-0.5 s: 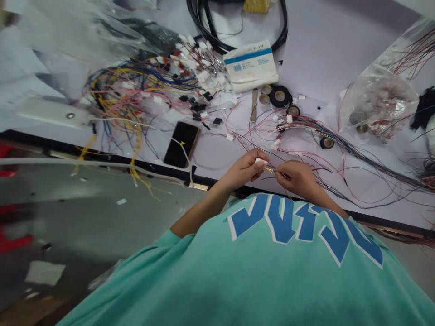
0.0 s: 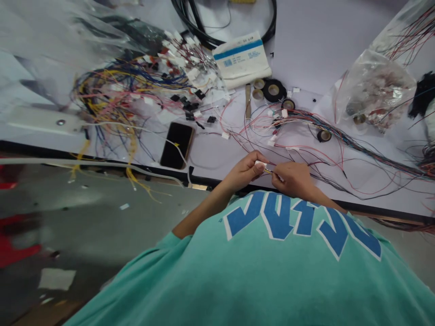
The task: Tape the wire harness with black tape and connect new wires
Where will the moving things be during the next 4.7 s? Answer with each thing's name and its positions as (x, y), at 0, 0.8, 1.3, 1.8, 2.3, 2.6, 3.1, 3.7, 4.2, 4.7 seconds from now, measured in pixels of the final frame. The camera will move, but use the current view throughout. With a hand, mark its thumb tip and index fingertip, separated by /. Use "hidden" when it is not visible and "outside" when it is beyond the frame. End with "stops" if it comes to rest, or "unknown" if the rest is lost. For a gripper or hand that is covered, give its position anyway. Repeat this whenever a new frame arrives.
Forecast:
white connector with yellow wire: (262, 167) (240, 178) (271, 174) hidden hidden hidden hidden hidden hidden hidden
thin dark red wire: hidden (301, 167) (304, 163) (319, 161) (321, 160) (321, 160) (319, 161) (313, 157) (299, 154) (293, 149)
left hand: (266, 165)/(264, 165) (241, 175)/(240, 183) (279, 168)/(279, 169) (315, 163)/(314, 162) (315, 161)/(315, 163) (315, 163)/(315, 163) (311, 159)/(311, 159) (292, 166)/(288, 167) (258, 157)/(258, 157) (249, 153)/(252, 150)
right hand: (272, 176)/(274, 180) (324, 163)/(319, 160) (324, 161)/(320, 159) (325, 163)/(321, 161) (328, 161)/(323, 162) (327, 161)/(323, 164) (327, 163)/(324, 166) (336, 157)/(333, 160) (350, 157)/(345, 157) (360, 151)/(353, 150)

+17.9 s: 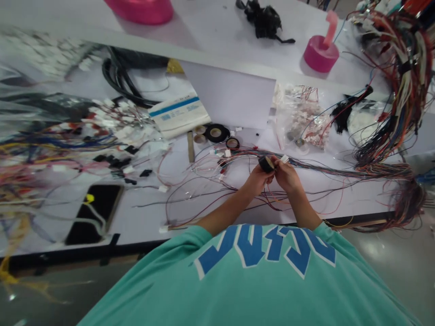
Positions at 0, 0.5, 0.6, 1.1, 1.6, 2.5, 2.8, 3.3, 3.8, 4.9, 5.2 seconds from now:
short red-black harness with white connectors: (276, 167) (277, 170) (277, 170) (278, 168) (280, 171) (279, 177) (280, 176) (283, 179) (282, 175) (274, 171) (272, 170)
small black tape roll: (266, 164) (280, 175) (278, 174) (273, 160) (278, 182) (277, 182) (277, 169) (275, 171) (285, 183) (289, 176) (290, 174)
left hand: (276, 172)/(273, 166) (276, 173)/(274, 172) (275, 172)/(273, 173) (276, 170)/(268, 163) (273, 176)/(273, 175) (275, 180)/(276, 180) (277, 179)/(270, 170) (281, 183)/(278, 177) (281, 181)/(281, 178) unknown
right hand: (279, 162)/(275, 165) (278, 169)/(278, 166) (277, 169)/(277, 168) (277, 166)/(280, 169) (279, 169)/(283, 172) (272, 175)/(278, 179) (279, 174)/(281, 176) (282, 174)/(287, 175) (283, 173)/(289, 178) (272, 186)/(270, 187) (285, 171)/(284, 173)

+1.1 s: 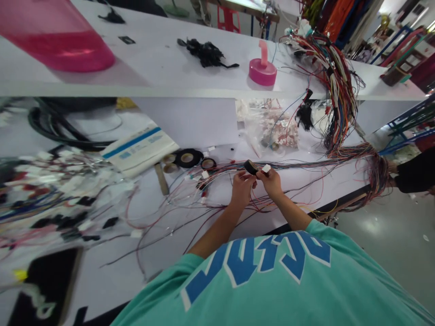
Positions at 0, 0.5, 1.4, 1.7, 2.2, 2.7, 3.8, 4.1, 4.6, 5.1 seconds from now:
short red-black harness with white connectors: (258, 174) (261, 176) (261, 182) (262, 181) (265, 183) (264, 180) (256, 178) (254, 178) (267, 171) (267, 168)
small black tape roll: (251, 168) (261, 187) (261, 189) (258, 176) (255, 179) (268, 187) (271, 179) (271, 177) (274, 168) (272, 167)
left hand: (256, 176)/(247, 172) (254, 182)/(255, 182) (258, 186)/(260, 186) (260, 185)/(251, 178) (264, 187)/(261, 182) (264, 185)/(263, 183) unknown
right hand: (256, 172)/(260, 175) (258, 174)/(264, 177) (254, 182)/(261, 184) (260, 179)/(263, 180) (262, 178)/(268, 178) (264, 177)/(271, 180) (257, 193)/(257, 194) (266, 175)/(266, 177) (268, 161)/(271, 167) (267, 156)/(271, 162)

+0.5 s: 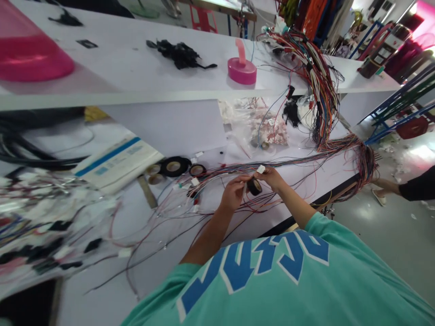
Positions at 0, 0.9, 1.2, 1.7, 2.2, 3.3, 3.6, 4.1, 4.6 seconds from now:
short red-black harness with white connectors: (253, 176) (255, 182) (256, 180) (258, 182) (257, 179) (249, 179) (247, 178) (259, 170) (258, 168)
small black tape roll: (254, 187) (255, 188) (250, 176) (248, 179) (261, 186) (264, 178) (264, 176) (265, 166) (263, 166)
left hand: (247, 182)/(248, 182) (252, 186)/(253, 186) (253, 185)/(243, 179) (257, 186)/(254, 182) (258, 184)/(256, 182) unknown
right hand: (250, 174)/(256, 176) (247, 183)/(255, 184) (253, 179)/(256, 180) (255, 177)/(261, 177) (256, 176)/(264, 178) (252, 193)/(251, 195) (258, 174)/(259, 177) (259, 160)/(263, 165) (257, 155)/(262, 160)

